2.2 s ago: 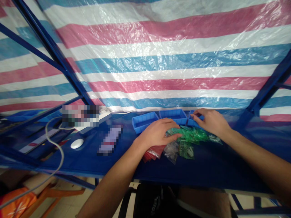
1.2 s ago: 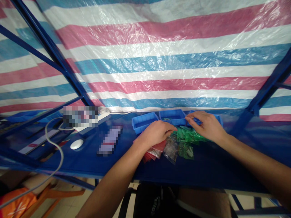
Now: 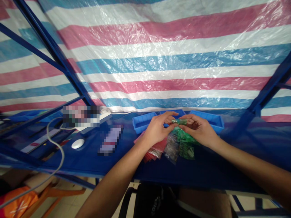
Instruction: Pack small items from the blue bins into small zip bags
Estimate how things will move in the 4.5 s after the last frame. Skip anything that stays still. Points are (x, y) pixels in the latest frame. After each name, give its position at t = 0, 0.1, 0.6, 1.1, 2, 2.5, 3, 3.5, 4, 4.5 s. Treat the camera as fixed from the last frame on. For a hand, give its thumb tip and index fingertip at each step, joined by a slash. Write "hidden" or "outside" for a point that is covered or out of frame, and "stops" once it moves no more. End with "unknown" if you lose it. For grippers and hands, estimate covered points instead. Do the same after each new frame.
small green zip bag: (180, 122) (180, 122) (180, 124) (180, 123) (182, 122) (183, 116) (162, 116) (166, 117) (168, 117) (169, 118)
left hand: (177, 125)/(179, 115) (177, 126)/(180, 115) (177, 128)/(184, 122) (178, 126)/(180, 124) (177, 126)/(181, 123) (179, 127)/(184, 117) (166, 121)/(165, 113) (170, 129)/(169, 116) (173, 131)/(170, 114) (172, 127)/(170, 118)
right hand: (181, 127)/(180, 121) (181, 127)/(181, 121) (183, 124)/(181, 115) (181, 126)/(179, 125) (187, 119)/(182, 121) (185, 121)/(190, 127) (184, 120)/(181, 120) (184, 121)/(180, 121) (183, 121)/(180, 122) (177, 147)/(173, 138)

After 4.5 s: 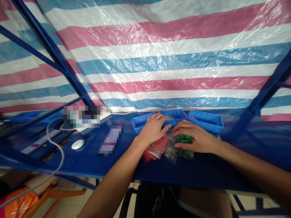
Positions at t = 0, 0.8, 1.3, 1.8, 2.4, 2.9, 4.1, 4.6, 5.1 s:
small clear zip bag: hidden hidden hidden (172, 142) (172, 139) (174, 131) (175, 122) (173, 124) (176, 126)
left hand: (171, 127)/(170, 119) (172, 125)/(172, 119) (174, 125)/(175, 120) (174, 125)/(175, 120) (175, 125)/(176, 121) (176, 125)/(178, 120) (176, 128)/(181, 118) (172, 131)/(179, 120) (177, 127)/(180, 120)
right hand: (177, 147)/(173, 138) (177, 145)/(173, 144) (178, 146)/(173, 142) (179, 147)/(171, 142) (181, 147)/(173, 144) (182, 139)/(176, 129) (181, 127)/(181, 123) (178, 131)/(178, 125) (178, 130)/(178, 127)

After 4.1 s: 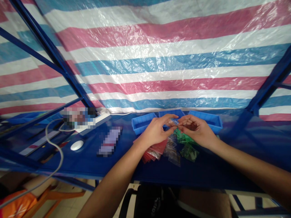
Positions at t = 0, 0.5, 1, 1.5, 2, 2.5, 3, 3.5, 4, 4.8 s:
small clear zip bag: (174, 123) (172, 125) (175, 126) (179, 126) (180, 127) (180, 126) (178, 126) (185, 125) (186, 121) (189, 116)
left hand: (175, 128)/(179, 119) (171, 131)/(178, 121) (176, 127)/(178, 121) (178, 129)/(182, 122) (181, 133)/(184, 122) (178, 130)/(180, 127) (176, 128)/(181, 123) (180, 132)/(185, 124) (167, 116)/(164, 112) (173, 124)/(174, 115)
right hand: (180, 128)/(180, 124) (177, 132)/(177, 126) (177, 131)/(177, 128) (180, 129)/(183, 127) (181, 128)/(183, 125) (182, 123)/(179, 121) (179, 128)/(179, 127) (183, 123)/(186, 128) (184, 120)/(182, 123) (193, 117)/(187, 114)

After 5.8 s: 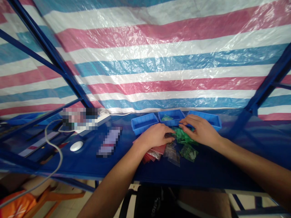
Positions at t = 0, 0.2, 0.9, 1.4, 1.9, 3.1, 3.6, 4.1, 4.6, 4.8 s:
small clear zip bag: hidden (173, 139) (173, 137) (174, 127) (175, 122) (176, 125) (178, 125) (175, 127) stops
left hand: (175, 140)/(177, 138) (173, 139)/(177, 138) (171, 138)/(176, 138) (174, 128)/(176, 125) (177, 127)/(179, 115) (175, 129)/(179, 117) (175, 130)/(181, 117) stops
right hand: (182, 127)/(181, 127) (182, 127)/(180, 127) (182, 128)/(180, 127) (179, 132)/(176, 126) (179, 128)/(179, 124) (179, 127)/(179, 120) (179, 127)/(180, 122) stops

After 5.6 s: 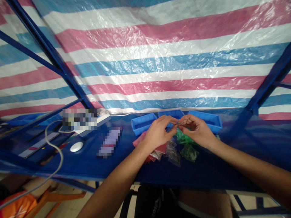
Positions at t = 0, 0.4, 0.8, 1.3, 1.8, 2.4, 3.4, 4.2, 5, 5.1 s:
small clear zip bag: (177, 124) (176, 124) (178, 124) (179, 125) (179, 124) (188, 115) hidden hidden hidden hidden
small clear zip bag: hidden hidden hidden hidden hidden hidden (173, 131) (176, 125) (176, 122) (176, 123)
left hand: (176, 127)/(180, 123) (175, 127)/(180, 120) (175, 126)/(179, 125) (174, 127)/(179, 125) (177, 125)/(180, 124) (177, 130)/(178, 126) (174, 131)/(179, 129) (176, 126)/(179, 119) (178, 128)/(178, 115) (178, 127)/(177, 114)
right hand: (179, 127)/(181, 124) (179, 128)/(181, 125) (181, 125)/(180, 124) (182, 124)/(179, 122) (181, 125)/(179, 118) (192, 116)/(189, 115) (183, 125)/(180, 124) (179, 129)/(178, 123) (182, 125)/(180, 121) (182, 125)/(180, 121)

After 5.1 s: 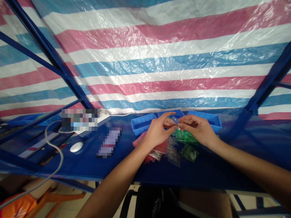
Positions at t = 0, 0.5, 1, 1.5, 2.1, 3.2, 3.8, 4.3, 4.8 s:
small clear zip bag: hidden hidden hidden hidden hidden hidden (168, 134) (174, 125) (175, 126)
left hand: (177, 128)/(177, 114) (176, 124)/(175, 118) (177, 125)/(178, 125) (177, 128)/(179, 126) (175, 129)/(178, 118) (171, 135)/(177, 131) (170, 135)/(174, 131) (173, 125)/(179, 123) (177, 126)/(180, 117)
right hand: (181, 125)/(180, 122) (181, 124)/(180, 121) (180, 126)/(180, 122) (179, 127)/(180, 124) (179, 127)/(179, 122) (184, 125)/(181, 123) (181, 129)/(178, 128) (180, 129)/(177, 123) (178, 131)/(178, 125)

